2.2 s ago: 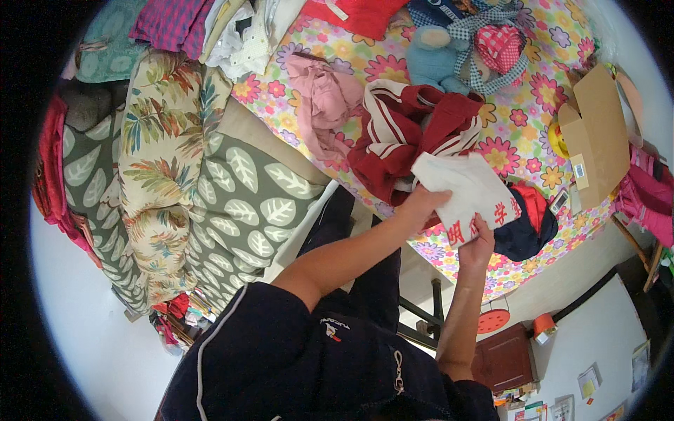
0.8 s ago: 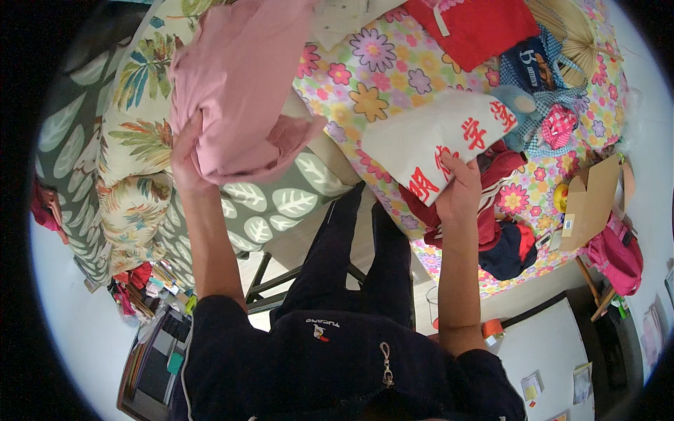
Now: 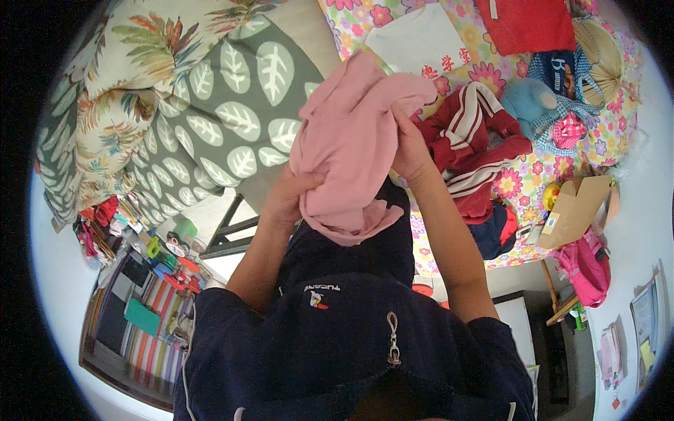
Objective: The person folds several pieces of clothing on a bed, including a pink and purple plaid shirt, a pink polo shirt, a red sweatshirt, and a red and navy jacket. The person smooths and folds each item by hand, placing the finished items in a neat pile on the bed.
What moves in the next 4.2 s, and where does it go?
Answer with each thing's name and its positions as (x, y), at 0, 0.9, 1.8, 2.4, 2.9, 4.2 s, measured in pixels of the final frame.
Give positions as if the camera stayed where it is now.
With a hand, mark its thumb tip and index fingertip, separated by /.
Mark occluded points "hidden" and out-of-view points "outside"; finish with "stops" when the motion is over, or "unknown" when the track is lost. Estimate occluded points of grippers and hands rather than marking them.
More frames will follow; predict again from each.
pink polo shirt with maroon collar: (350, 147) (450, 327) (299, 345) (208, 279) (128, 323) (272, 362)
left hand: (322, 175)/(324, 143) (337, 322)/(349, 290) (265, 393)/(223, 388) (107, 329)/(80, 296) unknown
right hand: (396, 106)/(371, 102) (500, 344)/(527, 315) (376, 397)/(279, 296) (355, 230)/(374, 151) (159, 376)/(98, 318) (383, 408)/(386, 410)

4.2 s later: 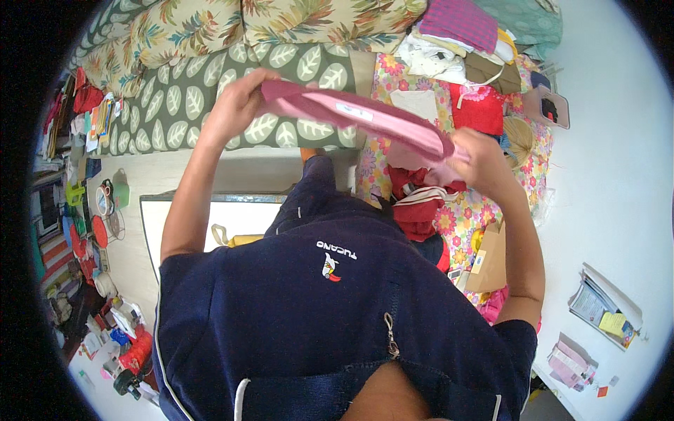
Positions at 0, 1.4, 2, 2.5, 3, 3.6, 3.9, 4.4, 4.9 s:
pink polo shirt with maroon collar: (363, 118) (312, 95) (309, 96) (309, 82) (310, 103) (315, 105) (313, 96) stops
left hand: (260, 90)/(273, 81) (250, 84)/(251, 89) (249, 73)/(251, 77) (288, 68)/(289, 59) (267, 114)/(260, 110) (288, 156)/(286, 148) (281, 128)/(273, 125) (301, 55)/(304, 48) (313, 44)/(313, 45)
right hand: (451, 157)/(456, 145) (380, 81)/(379, 85) (375, 84)/(374, 88) (349, 67)/(354, 65) (353, 107)/(362, 106) (322, 153)/(328, 147) (343, 98)/(350, 97) (336, 59)/(338, 52) (333, 59)/(338, 54)

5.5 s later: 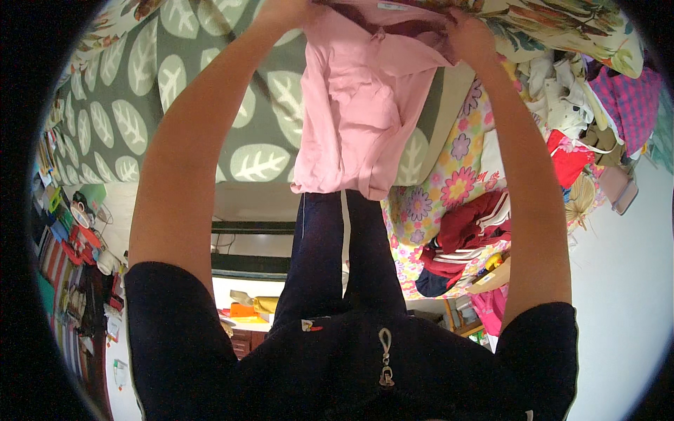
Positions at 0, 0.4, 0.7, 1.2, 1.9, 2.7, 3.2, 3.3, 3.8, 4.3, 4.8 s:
pink polo shirt with maroon collar: (358, 103) (354, 133) (360, 124) (348, 151) (348, 162) (393, 202) (638, 103) (628, 86) stops
red zip jacket with white stripes: (469, 232) (469, 232) (469, 232) (469, 232) (469, 232) (469, 232) (469, 232) (469, 232) (469, 232) (469, 232) (492, 266)
left hand: (328, 7)/outside (320, 89)/(316, 77) (322, 80)/(325, 74) (289, 204)/(279, 186) (307, 176)/(305, 165) (352, 218)/(367, 172) unknown
right hand: (442, 22)/(445, 10) (453, 97)/(448, 82) (450, 105)/(444, 89) (385, 225)/(394, 208) (391, 175)/(388, 165) (442, 236)/(439, 211) (635, 213)/(634, 192) (618, 180)/(612, 160) (367, 265)/(365, 268) (415, 248)/(419, 241) (469, 234)/(484, 243)

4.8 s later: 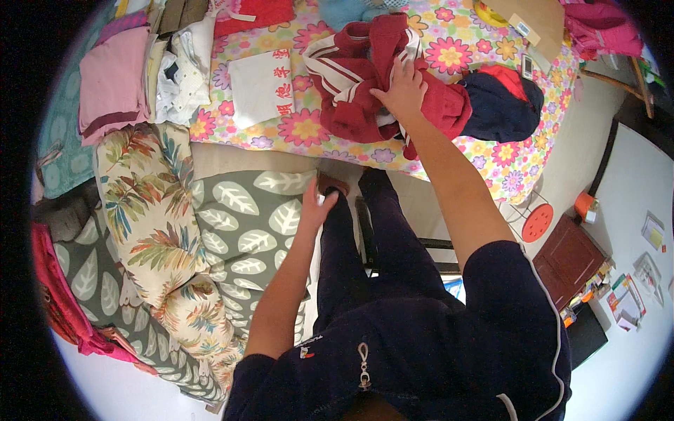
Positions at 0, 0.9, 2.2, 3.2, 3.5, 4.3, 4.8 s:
red zip jacket with white stripes: (379, 84) (376, 104) (238, 203) (230, 209) (241, 200) (246, 189) (247, 192)
left hand: (332, 195)/(313, 179) (243, 214)/(244, 206) (241, 251)/(226, 246) (204, 216)/(187, 217) (273, 227)/(258, 222) (215, 196)/(216, 191) (276, 201)/(277, 196)
right hand: (376, 89)/(398, 59) (476, 161)/(472, 144) (244, 154)/(233, 142) (243, 227)/(231, 219) (249, 130)/(233, 128) (309, 213)/(305, 207) (243, 79)/(242, 67)

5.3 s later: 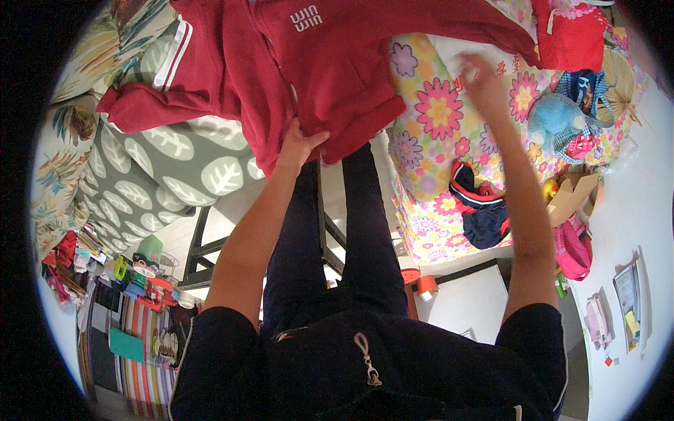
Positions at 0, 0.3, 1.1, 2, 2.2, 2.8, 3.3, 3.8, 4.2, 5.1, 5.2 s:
red zip jacket with white stripes: (295, 63) (298, 65) (288, 66) (298, 62) (298, 70) (310, 79) (310, 90) (300, 70) (306, 64) (321, 64) (319, 62)
left hand: (320, 131)/(309, 113) (322, 137)/(316, 119) (292, 117)/(286, 107) (227, 100)/(220, 93) (220, 105)/(219, 100) (296, 165)/(296, 160) (277, 158)/(279, 154) (271, 143)/(270, 148) (329, 39)/(326, 15) outside outside
right hand: (462, 68)/(465, 51) (403, 111)/(403, 91) outside (276, 94)/(301, 80) (289, 117)/(310, 103) (320, 143)/(342, 126) (321, 155)/(335, 126) (467, 76)/(456, 75) (507, 21)/(489, 22) (495, 25)/(490, 31) (499, 32)/(492, 38)

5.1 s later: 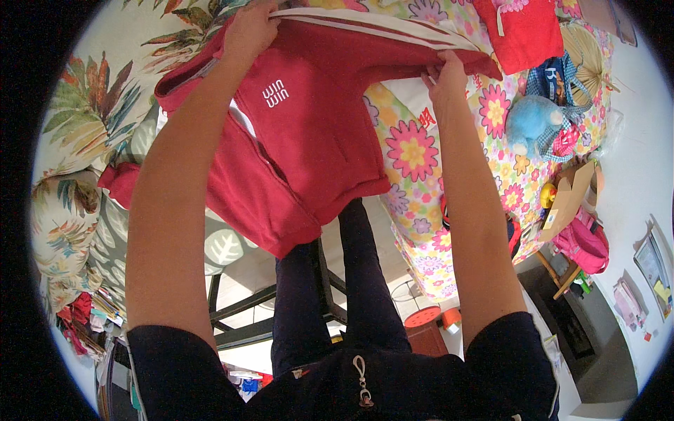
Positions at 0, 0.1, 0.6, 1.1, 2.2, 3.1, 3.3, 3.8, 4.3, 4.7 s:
red zip jacket with white stripes: (290, 132) (287, 131) (290, 129) (269, 139) (271, 134) (263, 141) (263, 137) (266, 137) (286, 168) (302, 177)
left hand: (280, 22)/(276, 8) (278, 14)/outside (338, 66)/(344, 36) (211, 143)/(218, 131) (153, 248)/(135, 237) (218, 160)/(209, 140) (232, 151)/(221, 127) (276, 141)/(268, 113) (246, 201)/(256, 185) (234, 222)/(236, 213)
right hand: (442, 47)/(440, 54) (448, 53)/(444, 61) (485, 60)/(480, 58) (247, 141)/(249, 121) (234, 157)/(236, 145) (256, 66)/(275, 49) (292, 57)/(308, 40) (254, 28)/(264, 1) (330, 187)/(315, 184) (361, 205)/(349, 200)

